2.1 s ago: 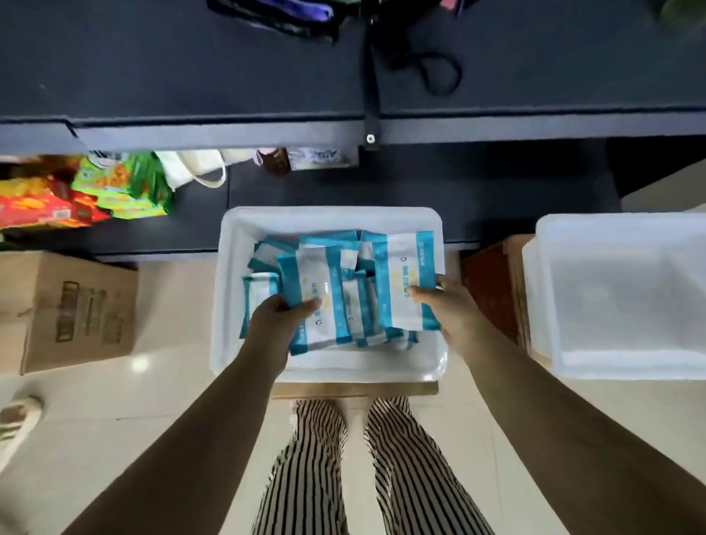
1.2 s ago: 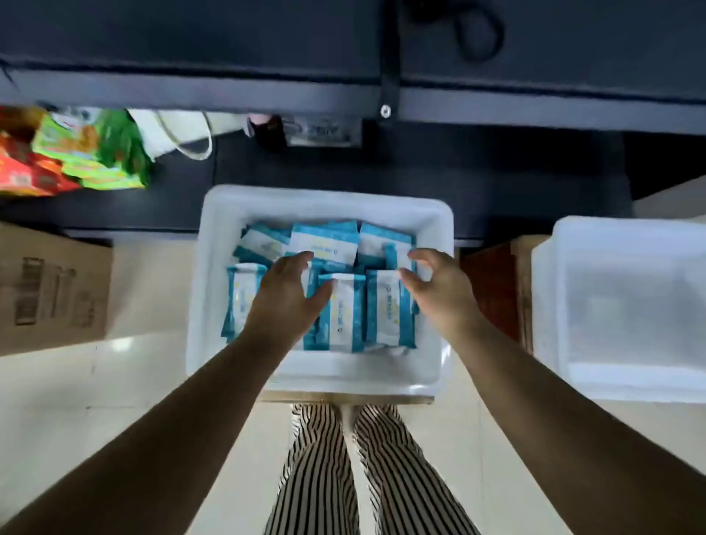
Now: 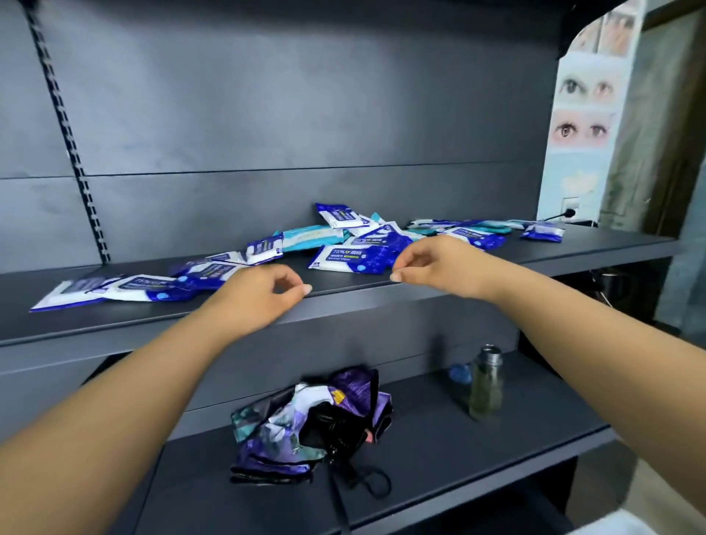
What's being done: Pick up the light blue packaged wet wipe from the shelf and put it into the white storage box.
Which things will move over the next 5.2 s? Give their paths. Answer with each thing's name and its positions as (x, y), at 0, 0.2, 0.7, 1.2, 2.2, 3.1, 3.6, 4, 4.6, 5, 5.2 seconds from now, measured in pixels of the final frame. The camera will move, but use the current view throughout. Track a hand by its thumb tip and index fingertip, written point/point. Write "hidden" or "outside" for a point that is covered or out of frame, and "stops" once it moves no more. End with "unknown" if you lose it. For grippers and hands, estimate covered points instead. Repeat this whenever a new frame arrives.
light blue wet wipe pack: (311, 236) (311, 236) (307, 236) (325, 232) (368, 204) (331, 323) outside outside outside outside outside
light blue wet wipe pack: hidden hidden hidden hidden (292, 225) (246, 357) outside outside outside outside outside
left hand: (309, 284)/(303, 290) (293, 275)/(285, 280) (288, 270)/(279, 283) (290, 273)/(280, 284) (286, 225)/(272, 231) (237, 342)/(244, 338) outside outside outside outside outside
right hand: (387, 275)/(389, 276) (364, 257)/(369, 260) (295, 224)/(301, 232) (321, 240)/(329, 226) (357, 197)/(361, 200) (318, 311)/(320, 313) outside outside outside outside outside

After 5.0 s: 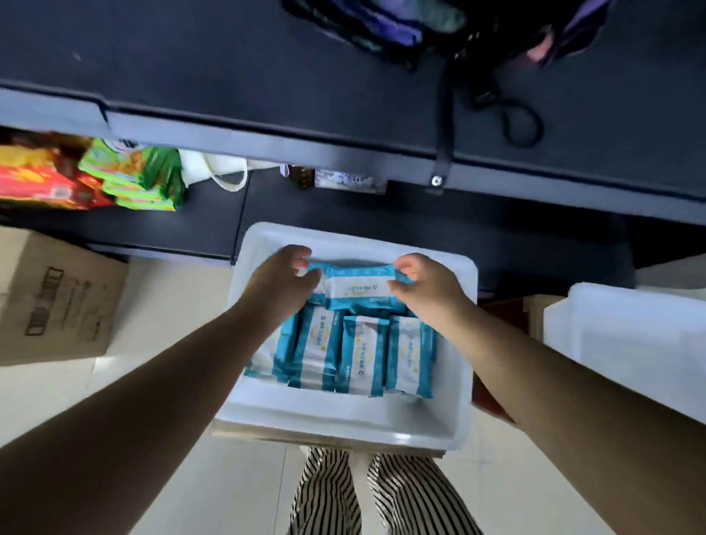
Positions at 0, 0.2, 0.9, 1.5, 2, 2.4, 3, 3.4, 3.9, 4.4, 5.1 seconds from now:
left hand: (316, 266)/(308, 248) (357, 183)/(354, 140) unknown
right hand: (385, 279)/(390, 261) (459, 198)/(457, 157) unknown

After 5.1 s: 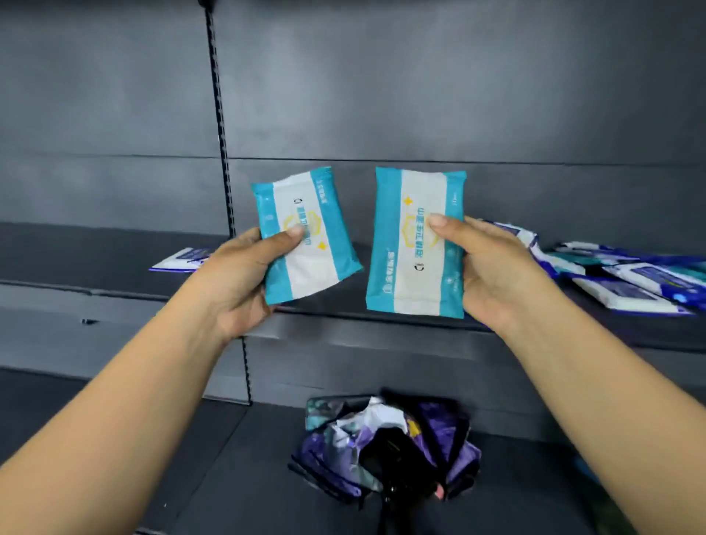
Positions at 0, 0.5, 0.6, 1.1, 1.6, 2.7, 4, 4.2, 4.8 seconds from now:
light blue wet wipe pack: (417, 243) outside outside outside outside hidden hidden hidden hidden
light blue wet wipe pack: (306, 235) outside outside outside outside hidden hidden hidden hidden
dark blue alcohol wipes pack: (455, 291) (455, 291) (455, 291) (455, 291) (455, 291) (455, 291) (450, 313) (421, 320) (381, 323)
dark blue alcohol wipes pack: hidden hidden hidden hidden hidden hidden (498, 310) (484, 306) (424, 288)
dark blue alcohol wipes pack: (494, 266) (494, 266) (494, 266) (494, 266) (494, 266) (494, 266) (507, 274) (500, 275) (525, 287)
dark blue alcohol wipes pack: hidden hidden hidden hidden hidden (465, 267) (531, 242) (506, 250) (498, 259)
left hand: (305, 230)/(319, 221) outside outside outside outside (350, 411)/(343, 392) (535, 245)/(522, 232) (501, 251)/(488, 240) (467, 245)/(452, 261)
right hand: (420, 218)/(416, 214) outside outside outside outside (431, 435)/(448, 417) (545, 233)/(528, 250) (547, 234)/(527, 249) (564, 226)/(553, 262)

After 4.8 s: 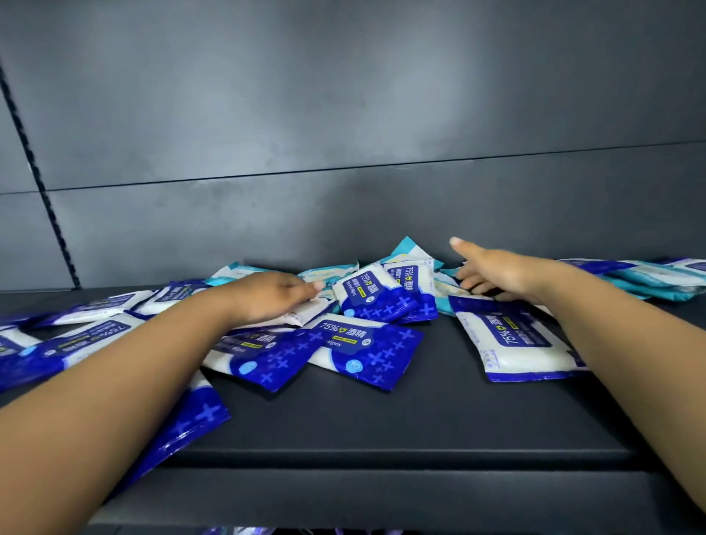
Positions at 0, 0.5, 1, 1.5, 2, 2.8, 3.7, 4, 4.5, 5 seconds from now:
light blue wet wipe pack: (447, 289) (452, 295) (468, 281) (481, 227) (473, 220) (54, 485) outside outside outside outside
light blue wet wipe pack: (328, 274) (328, 274) (328, 274) (326, 278) (331, 268) outside outside outside outside outside
dark blue alcohol wipes pack: (176, 425) (151, 406) (125, 387) stops
dark blue alcohol wipes pack: (259, 353) (305, 365) (297, 345) stops
dark blue alcohol wipes pack: (373, 292) (397, 307) (384, 307) (371, 307) (371, 307) hidden hidden hidden hidden hidden
left hand: (325, 281)/(319, 300) (413, 294)/(407, 284) (420, 301)/(423, 303) (335, 271)/(322, 263) (344, 277)/(330, 264) (130, 323)/(143, 294) outside outside outside outside
right hand: (447, 241)/(449, 285) (448, 306)/(463, 307) (470, 284)/(480, 295) (481, 205)/(479, 199) (477, 198)/(473, 192) (288, 327)/(254, 311) outside outside outside outside

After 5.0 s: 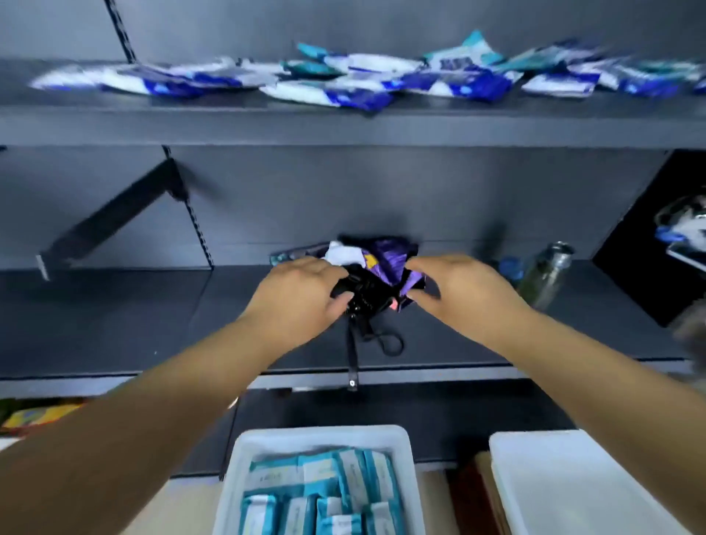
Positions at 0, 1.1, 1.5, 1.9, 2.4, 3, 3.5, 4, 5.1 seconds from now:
light blue wet wipe pack: (314, 52) (314, 52) (314, 52) (314, 52) (335, 44) outside outside (248, 243) (305, 480)
light blue wet wipe pack: (309, 68) (309, 68) (309, 68) (309, 70) (313, 69) outside outside (148, 252) (273, 473)
dark blue alcohol wipes pack: (325, 95) (375, 105) (372, 94) stops
left hand: (344, 299)/(333, 296) (434, 73)/(407, 72) (343, 28)/(319, 29) (316, 60)/(284, 60) (327, 67)/(296, 54) outside outside (187, 258)/(172, 249) (263, 468)/(255, 473)
right hand: (406, 282)/(398, 254) outside/(398, 7) (367, 37)/(373, 70) (344, 18)/(348, 37) (340, 53)/(349, 59) outside outside (276, 254)/(271, 242) (308, 473)/(315, 479)

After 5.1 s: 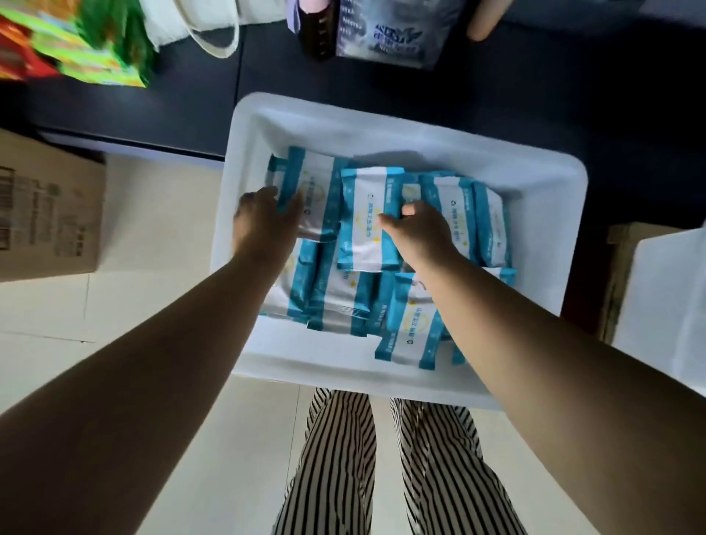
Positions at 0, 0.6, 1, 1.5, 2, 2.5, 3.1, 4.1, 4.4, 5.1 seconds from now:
light blue wet wipe pack: (370, 218) (389, 255) stops
light blue wet wipe pack: (312, 194) (304, 227) stops

